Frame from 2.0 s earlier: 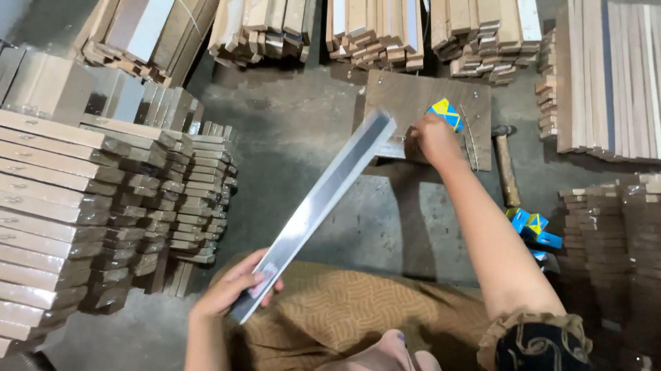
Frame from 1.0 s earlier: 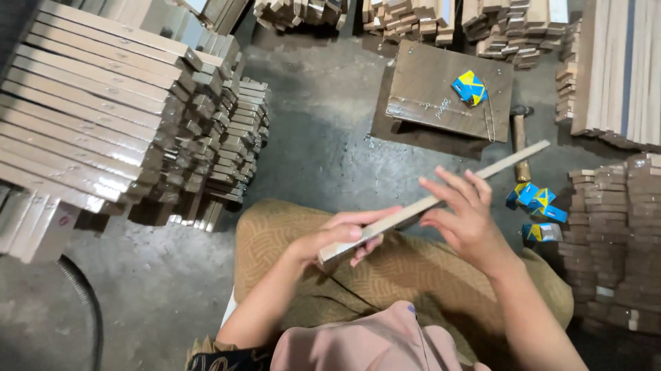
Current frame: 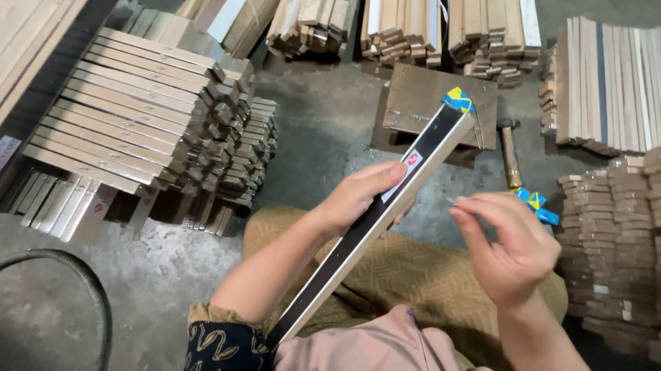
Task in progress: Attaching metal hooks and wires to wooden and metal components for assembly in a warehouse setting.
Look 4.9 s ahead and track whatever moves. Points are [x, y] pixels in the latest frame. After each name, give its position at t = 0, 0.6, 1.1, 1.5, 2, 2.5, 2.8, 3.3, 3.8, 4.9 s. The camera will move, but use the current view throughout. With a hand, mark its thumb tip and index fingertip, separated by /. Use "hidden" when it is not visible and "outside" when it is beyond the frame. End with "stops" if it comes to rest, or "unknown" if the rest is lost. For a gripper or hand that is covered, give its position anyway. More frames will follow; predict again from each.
black-faced wooden strip with label: [374, 218] [373, 231] [353, 247] [352, 251] [358, 254] [361, 257] [363, 256] [362, 253] [358, 255] [356, 251]
small metal screw eye: [451, 201] [419, 203] [405, 210] [401, 221] [404, 228] [406, 232] [407, 228] hidden hidden hidden
left hand: [406, 168]/[410, 191] [408, 179]/[414, 201] [399, 204]/[385, 199] [392, 208]/[384, 206] [398, 218]/[390, 215] [400, 219]/[393, 216] [400, 218]/[393, 217] [397, 217]/[391, 215] [393, 214]/[389, 212] [391, 209]/[386, 208]
right hand: [457, 207]/[463, 205] [425, 199]/[431, 205] [412, 213]/[410, 218] [399, 229]/[407, 213] [405, 230]/[403, 235] [410, 232]/[407, 240] [408, 230]/[408, 233] [407, 226]/[404, 232] [402, 225]/[400, 234] [399, 220]/[400, 227]

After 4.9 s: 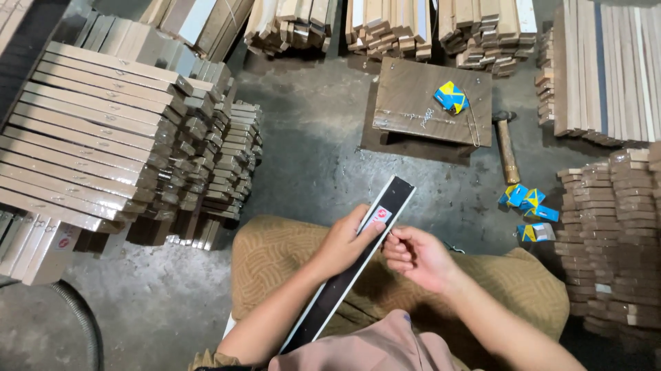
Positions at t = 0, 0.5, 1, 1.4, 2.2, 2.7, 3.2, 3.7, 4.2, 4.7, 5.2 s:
black-faced wooden strip with label: [348, 268] [347, 262] [345, 267] [342, 261] [334, 246] [334, 252] [346, 264] [324, 253] [325, 252] [310, 251] [326, 255]
long thin bent wire tool: [473, 123] [473, 123] [473, 123] [473, 123] [472, 117] [466, 160] [413, 212] [367, 228] [379, 218] [351, 223] [386, 225]
small metal screw eye: hidden [387, 224] [383, 225] [379, 226] [370, 210] [370, 218] [386, 235] [362, 211] [352, 209] hidden hidden
left hand: [383, 222]/[378, 220] [380, 218]/[374, 217] [377, 217]/[373, 214] [373, 212]/[369, 213] [362, 206]/[366, 202] [360, 212]/[366, 210] [376, 229]/[379, 226] [346, 206]/[347, 199] [345, 205]/[335, 213] [329, 206]/[327, 206] [345, 213]/[343, 216]
right hand: [393, 231]/[394, 238] [391, 228]/[388, 229] [386, 228]/[388, 226] [380, 227]/[382, 221] [476, 131]/[484, 132] [498, 160]/[485, 157] [460, 180]/[439, 195] [374, 246]/[370, 228] [411, 207]/[401, 185] [361, 237]/[356, 230] [425, 215]/[425, 184]

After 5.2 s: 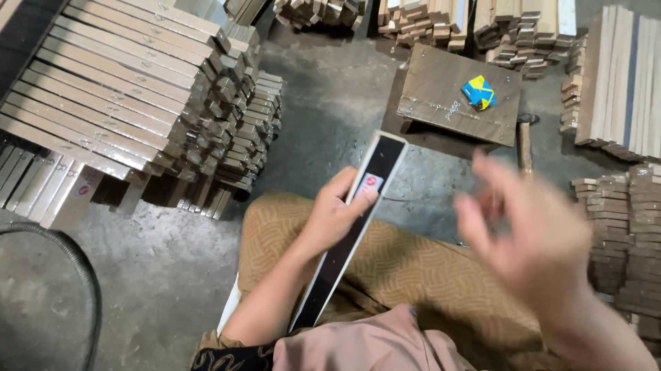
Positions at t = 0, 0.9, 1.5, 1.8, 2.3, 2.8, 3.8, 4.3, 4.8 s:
black-faced wooden strip with label: [348, 231] [348, 227] [343, 226] [350, 235] [345, 227] [352, 231] [343, 142] [349, 148] [352, 147]
long thin bent wire tool: [429, 202] [446, 245] [456, 272] [416, 133] hidden hidden [375, 238] stops
left hand: [373, 191]/[370, 193] [374, 189]/[373, 183] [367, 184]/[363, 187] [377, 201]/[366, 207] [371, 189]/[364, 194] [343, 286]/[345, 246] [336, 170]/[339, 160] [340, 175]/[343, 162] [343, 175]/[345, 163]
right hand: [463, 199]/[468, 167] [387, 184]/[373, 186] [440, 260]/[448, 255] [423, 94]/[417, 91] [358, 229]/[351, 229] [382, 219]/[375, 208] [452, 112]/[451, 112] [459, 113]/[461, 109] [463, 112]/[461, 104]

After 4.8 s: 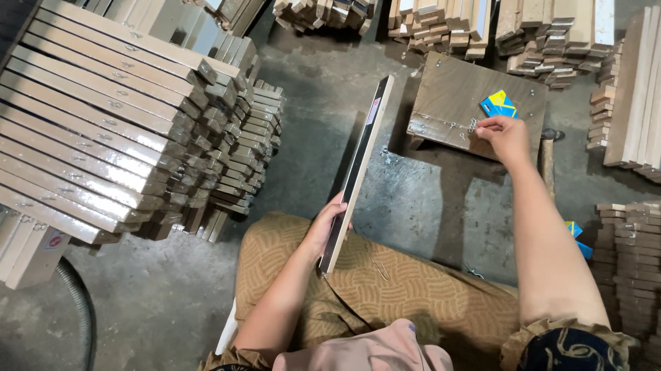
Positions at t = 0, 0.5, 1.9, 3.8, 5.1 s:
black-faced wooden strip with label: [357, 173] [362, 178] [396, 209] [382, 204] [411, 208]
small metal screw eye: [475, 129] [469, 150] [371, 325] [366, 312] [386, 305]
left hand: [346, 205]/[349, 188] [351, 208]/[353, 189] [378, 262]/[382, 223] [368, 278]/[356, 233] [390, 274]/[380, 227]
right hand: [480, 132]/[478, 122] [477, 151]/[475, 142] [375, 331]/[380, 325] [369, 317]/[369, 308] [387, 317]/[386, 307]

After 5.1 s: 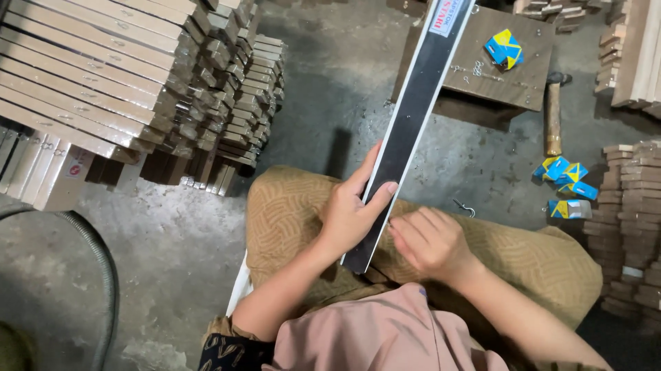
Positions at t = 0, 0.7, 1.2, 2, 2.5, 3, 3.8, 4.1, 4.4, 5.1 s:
black-faced wooden strip with label: [410, 118] [387, 107] [371, 119] [351, 113] [369, 106] [332, 107] [369, 119] [320, 91] [408, 117] [350, 104]
long thin bent wire tool: hidden hidden [425, 197] hidden hidden [392, 221] [410, 207] [428, 254] [430, 256] [436, 263]
small metal screw eye: [389, 222] [385, 219] [376, 220] hidden hidden hidden [394, 233] [393, 228] [392, 222] [391, 208]
left hand: [392, 186]/[380, 142] [383, 188]/[361, 131] [370, 185]/[349, 132] [360, 175]/[334, 131] [371, 186]/[338, 142] [359, 185]/[319, 143] [380, 205]/[342, 158] [365, 185]/[316, 154] [402, 216]/[371, 163] [381, 194]/[336, 161]
right hand: [390, 231]/[389, 225] [382, 216]/[381, 209] [503, 166]/[453, 176] [408, 215]/[390, 212] [466, 195]/[480, 211] [401, 224]/[398, 204] [413, 168]/[411, 159] [433, 277]/[445, 282] [535, 165]/[547, 148] [454, 304]/[466, 301]

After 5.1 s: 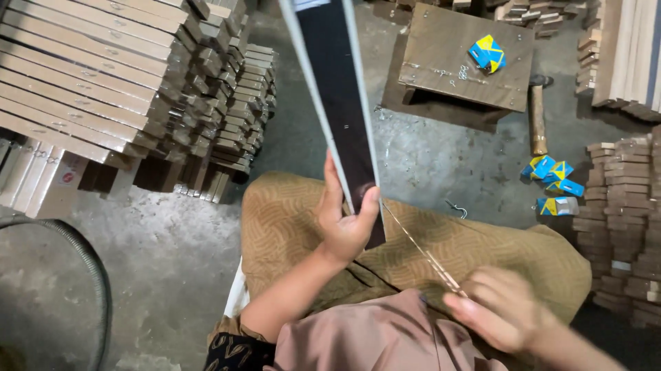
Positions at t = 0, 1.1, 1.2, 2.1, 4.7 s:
black-faced wooden strip with label: [341, 103] [342, 104] [365, 110] [371, 115] hidden
long thin bent wire tool: [429, 258] [435, 255] [439, 255] [447, 214] hidden
small metal screw eye: [383, 204] [386, 205] [387, 206] [395, 220] hidden
left hand: [374, 191]/[329, 159] [376, 195]/[331, 164] [384, 200]/[342, 166] [375, 192]/[355, 155] unknown
right hand: [448, 298]/[460, 294] [460, 293]/[468, 276] [476, 281]/[482, 274] [504, 172]/[478, 198] [416, 190]/[416, 188]

